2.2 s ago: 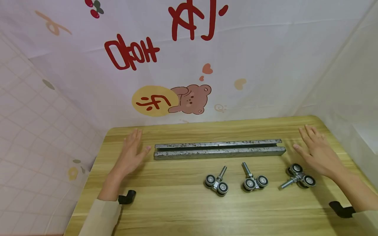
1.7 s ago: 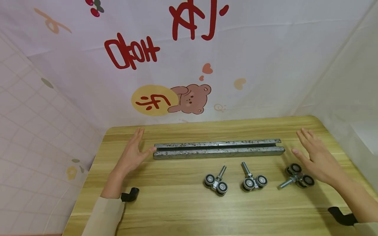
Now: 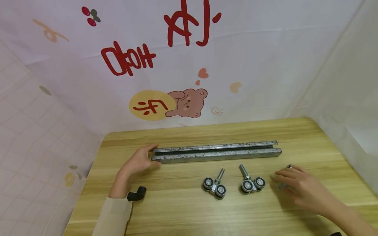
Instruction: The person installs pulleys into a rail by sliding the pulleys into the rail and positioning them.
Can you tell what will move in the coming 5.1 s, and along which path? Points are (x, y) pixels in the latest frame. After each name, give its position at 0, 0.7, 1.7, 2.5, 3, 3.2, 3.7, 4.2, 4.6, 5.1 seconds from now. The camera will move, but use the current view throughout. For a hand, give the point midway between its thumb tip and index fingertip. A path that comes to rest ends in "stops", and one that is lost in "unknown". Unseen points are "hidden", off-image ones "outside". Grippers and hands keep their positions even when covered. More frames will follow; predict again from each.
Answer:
metal four-wheel pulley with bolt: (290, 172) (293, 173) (293, 172) (297, 172) (303, 170) (302, 169) (299, 164) (295, 157) (293, 154) (291, 149)
right hand: (278, 183) (280, 191) (283, 186) (297, 174) (309, 167) (311, 161) (311, 156) (307, 149) (304, 144) (302, 140)

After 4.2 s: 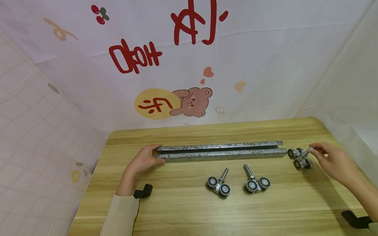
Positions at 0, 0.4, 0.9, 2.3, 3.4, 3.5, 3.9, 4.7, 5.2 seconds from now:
metal four-wheel pulley with bolt: (301, 157) (298, 154) (297, 149) (299, 149) (292, 148) (292, 148) (288, 148) (283, 148) (279, 147)
right hand: (313, 149) (310, 145) (308, 140) (311, 139) (301, 138) (300, 139) (297, 141) (291, 141) (285, 141)

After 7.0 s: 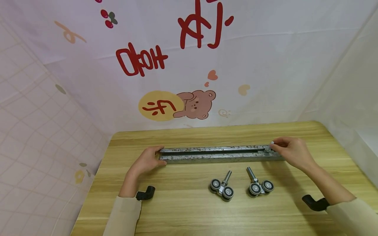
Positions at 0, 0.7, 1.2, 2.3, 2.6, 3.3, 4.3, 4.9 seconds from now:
metal four-wheel pulley with bolt: (267, 150) (261, 150) (258, 151) (249, 151) (246, 150) (241, 151) (233, 151) (228, 152)
right hand: (273, 145) (266, 145) (263, 145) (252, 145) (250, 145) (244, 145) (236, 147) (231, 147)

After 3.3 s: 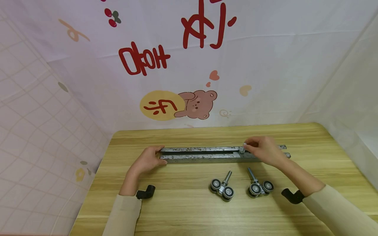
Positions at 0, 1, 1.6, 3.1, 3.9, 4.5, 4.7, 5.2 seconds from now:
metal four-wheel pulley with bolt: (242, 151) (234, 152) (229, 152) (216, 152) (209, 153) (205, 153) (204, 153) (201, 153)
right hand: (245, 146) (236, 147) (231, 147) (217, 148) (210, 149) (204, 149) (203, 149) (199, 149)

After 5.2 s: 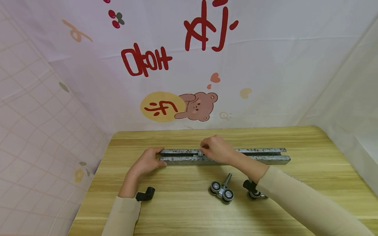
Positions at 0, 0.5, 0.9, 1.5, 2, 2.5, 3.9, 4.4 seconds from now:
metal four-wheel pulley with bolt: (201, 155) (197, 155) (195, 154) (190, 154) (187, 154) stops
right hand: (200, 150) (195, 150) (194, 150) (188, 151) (184, 151) (181, 152) (205, 153) (220, 161)

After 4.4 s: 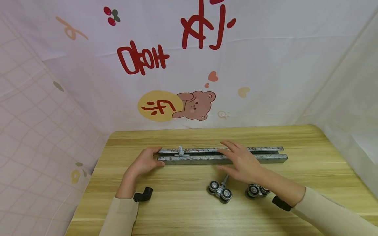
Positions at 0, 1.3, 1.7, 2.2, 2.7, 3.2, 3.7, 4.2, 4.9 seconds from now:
metal four-wheel pulley with bolt: (258, 189) (258, 189) (258, 188) (259, 188) (261, 191) (264, 193) (267, 194) (270, 193) (271, 184)
right hand: (218, 160) (243, 172) (244, 176) (246, 176) (244, 175) (249, 174) (256, 176) (265, 177) (275, 181)

